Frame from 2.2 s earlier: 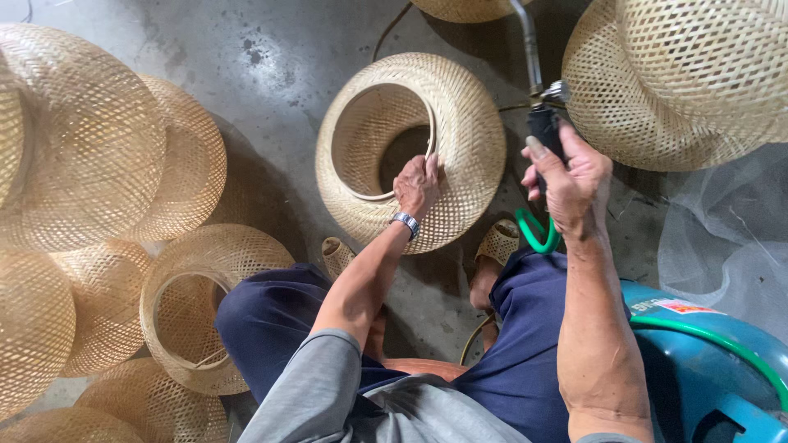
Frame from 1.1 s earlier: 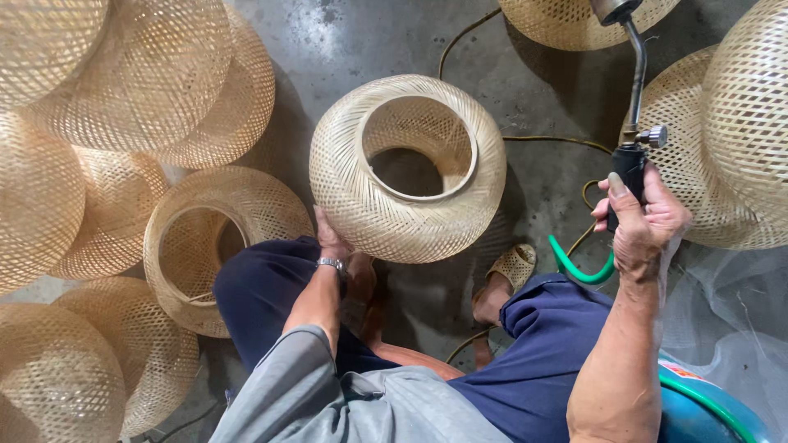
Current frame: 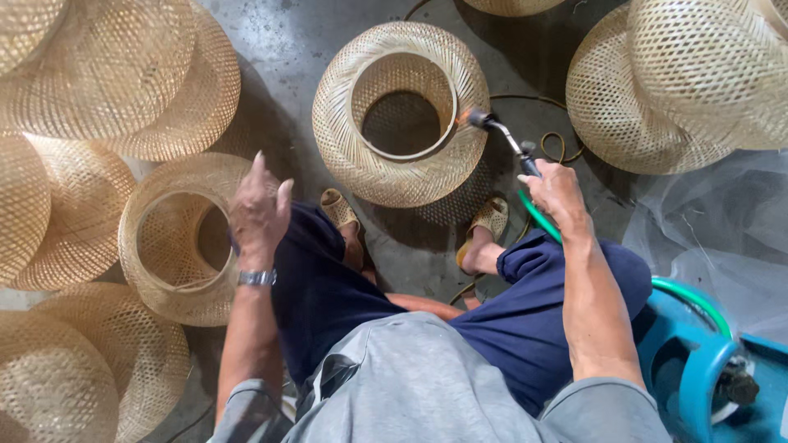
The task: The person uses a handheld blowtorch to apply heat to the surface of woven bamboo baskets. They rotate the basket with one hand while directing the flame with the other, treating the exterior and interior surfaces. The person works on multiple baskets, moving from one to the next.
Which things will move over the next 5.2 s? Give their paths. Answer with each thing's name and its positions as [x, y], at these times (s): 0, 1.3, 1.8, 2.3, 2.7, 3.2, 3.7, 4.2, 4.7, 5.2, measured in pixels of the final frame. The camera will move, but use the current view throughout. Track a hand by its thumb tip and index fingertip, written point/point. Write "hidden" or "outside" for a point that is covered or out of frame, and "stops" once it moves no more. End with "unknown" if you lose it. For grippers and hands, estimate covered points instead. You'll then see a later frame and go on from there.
black-handled blowtorch with green hose: [516, 148] [517, 162] [509, 130] [511, 88] [485, 51] [481, 35] [443, 0] [376, 12] [375, 3] [322, 44]
left hand: [288, 182]/[257, 152] [304, 187]/[279, 158] [303, 87]/[293, 124] [296, 80]/[290, 117] [293, 80]/[289, 115] [291, 77]/[292, 112] [284, 78]/[289, 113] [282, 79]/[288, 112] [273, 79]/[283, 113] [259, 87]/[269, 119]
right hand: [521, 175]/[535, 178] [523, 190]/[530, 194] [514, 156]/[527, 156] [519, 119]/[528, 125] [495, 74]/[504, 83] [495, 54]/[503, 59] [457, 16]/[470, 22] [393, 22]/[407, 22] [389, 9]/[400, 9] [339, 48]/[347, 48]

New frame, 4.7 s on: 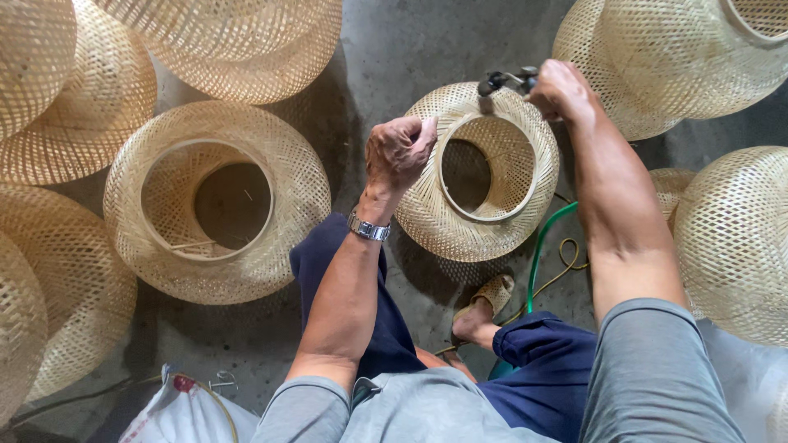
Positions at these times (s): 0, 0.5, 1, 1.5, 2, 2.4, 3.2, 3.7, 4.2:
black-handled blowtorch with green hose: [521, 82] [460, 88] [424, 125] [414, 187] [424, 229] [427, 222] [475, 234] [482, 277] [506, 311]
left hand: [434, 115]/[417, 146] [420, 115]/[404, 145] [402, 116]/[387, 147] [390, 116]/[377, 148] [392, 120]/[382, 143] [401, 126]/[387, 154] [392, 140]/[381, 169] [402, 145]/[387, 171] [409, 145]/[392, 171]
right hand: [530, 96]/[537, 101] [474, 103]/[480, 107] [443, 132]/[438, 138] [440, 199]/[442, 202] [450, 251]/[452, 248] [445, 254]/[451, 243] [479, 276]/[492, 265] [489, 309]/[501, 304] [508, 343]/[521, 338]

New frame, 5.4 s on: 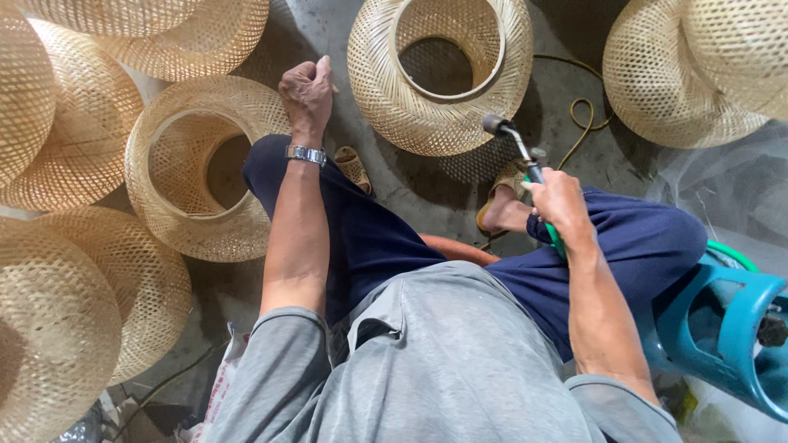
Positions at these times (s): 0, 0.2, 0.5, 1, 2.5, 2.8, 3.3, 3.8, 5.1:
black-handled blowtorch with green hose: [526, 154] [508, 172] [556, 144] [558, 146] [583, 68] [586, 31] outside outside outside
left hand: [323, 55]/[321, 89] [324, 55]/[324, 86] [325, 58]/[321, 86] [323, 59]/[313, 93] outside/[381, 17] outside/[375, 17] outside/[366, 6] outside/[350, 2] outside/[340, 1]
right hand: [526, 181]/[534, 188] [517, 194]/[527, 208] [553, 170]/[554, 183] [552, 162]/[550, 173] [594, 86]/[586, 92] [599, 43]/[593, 52] outside outside outside

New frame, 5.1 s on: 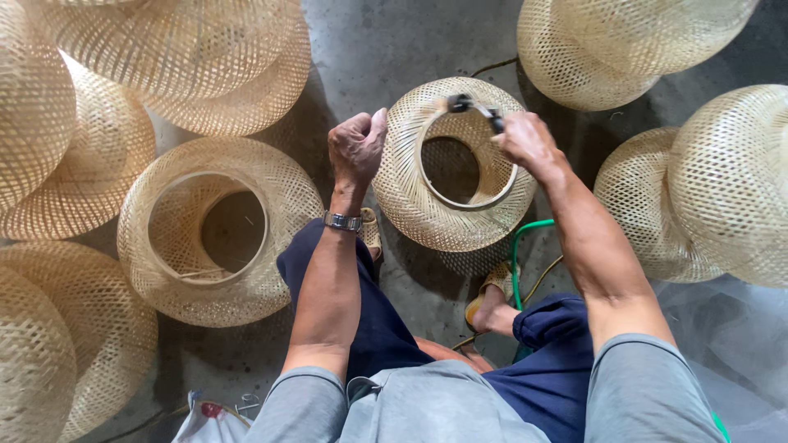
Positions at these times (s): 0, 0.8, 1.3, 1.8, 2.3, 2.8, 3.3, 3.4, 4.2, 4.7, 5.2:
round woven bamboo basket: [454, 164] [454, 164] [454, 164] [454, 164] [454, 164] [454, 164] [454, 164] [454, 164] [442, 169] [440, 162] [455, 133]
black-handled blowtorch with green hose: [488, 113] [565, 182] [476, 179] [554, 254] [537, 150] [479, 172] [584, 221] [592, 219] [622, 176] [620, 188] [653, 205]
left hand: [381, 108]/[368, 141] [387, 123]/[374, 156] [398, 130]/[381, 159] [392, 128]/[378, 158] [392, 128]/[376, 156] [391, 125]/[374, 154] [404, 139]/[387, 163] [420, 153]/[399, 170] [491, 203]/[472, 199] [472, 179]/[463, 185] [424, 97]/[422, 117]
right hand: [495, 138]/[508, 135] [565, 201]/[571, 216] [482, 204]/[493, 200] [560, 279]/[569, 281] [539, 174]/[551, 176] [495, 201]/[497, 193] [592, 251]/[597, 249] [595, 247]/[598, 249] [614, 212]/[610, 205] [615, 218]/[608, 222] [655, 246]/[651, 228]

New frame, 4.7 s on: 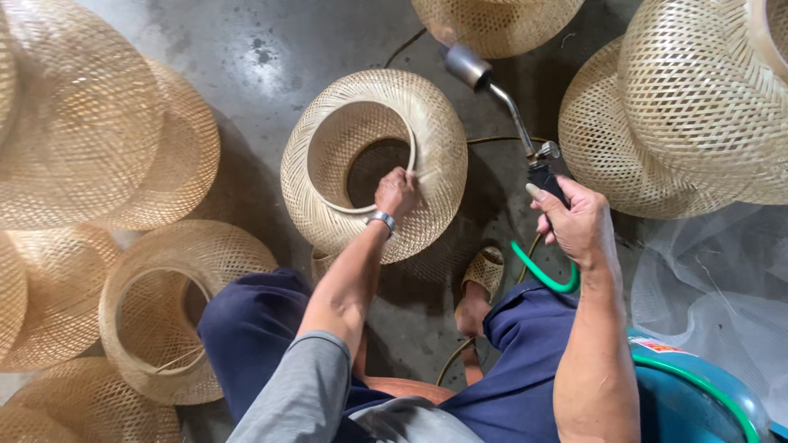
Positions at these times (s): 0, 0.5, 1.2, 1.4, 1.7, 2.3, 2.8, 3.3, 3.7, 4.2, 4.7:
round woven bamboo basket: [374, 166] [366, 139] [306, 163] [315, 170] [314, 174] [327, 238] [335, 242] [334, 248] [323, 259] [343, 301] [316, 191]
black-handled blowtorch with green hose: [531, 153] [546, 180] [566, 279] [585, 281] [607, 273] [746, 257] [775, 249] outside [752, 198] outside outside
left hand: [411, 173]/[406, 180] [309, 120]/[319, 138] [236, 163]/[267, 193] [234, 179]/[259, 209] [215, 195]/[235, 224] [193, 244]/[218, 264] [171, 281]/[200, 233] [172, 308]/[191, 263] [246, 281]/[259, 253] [214, 303]/[242, 293] [218, 284]/[248, 272]
right hand: [533, 191]/[532, 195] [560, 230]/[557, 204] [595, 340]/[594, 299] [611, 342]/[608, 297] [645, 336]/[635, 292] outside/[765, 285] outside/[777, 291] outside outside outside outside

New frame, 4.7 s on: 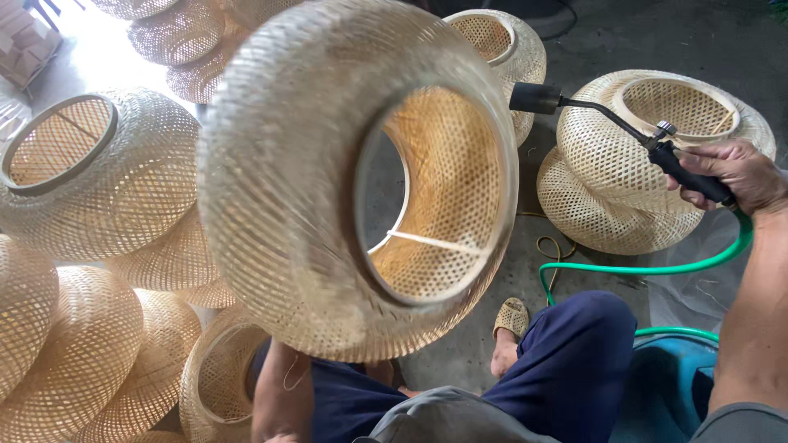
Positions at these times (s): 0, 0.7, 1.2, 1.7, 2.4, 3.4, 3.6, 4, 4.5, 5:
round woven bamboo basket: [358, 178] [317, 124] [324, 207] [334, 201] [344, 190] [320, 186] [331, 187] [346, 217] [373, 221] [359, 208]
black-handled blowtorch with green hose: [644, 140] [562, 211] [489, 198] [489, 198] [501, 195] [472, 229] [483, 214] [484, 215] [497, 201] [485, 217]
left hand: [310, 227]/[324, 224] [273, 152]/[271, 146] [299, 207]/[291, 205] [306, 206]/[296, 203] [295, 196]/[284, 187] [296, 189]/[282, 183] [313, 189]/[307, 183] [339, 197]/[341, 190] [341, 204]/[353, 208] [344, 202]/[352, 207]
right hand: [686, 157]/[669, 162] [594, 228]/[583, 224] [522, 215]/[512, 205] [509, 219]/[505, 211] [520, 220]/[513, 216] [501, 254]/[499, 234] [504, 247]/[504, 228] [505, 238]/[507, 227] [512, 221]/[518, 222] [509, 234]/[504, 222]

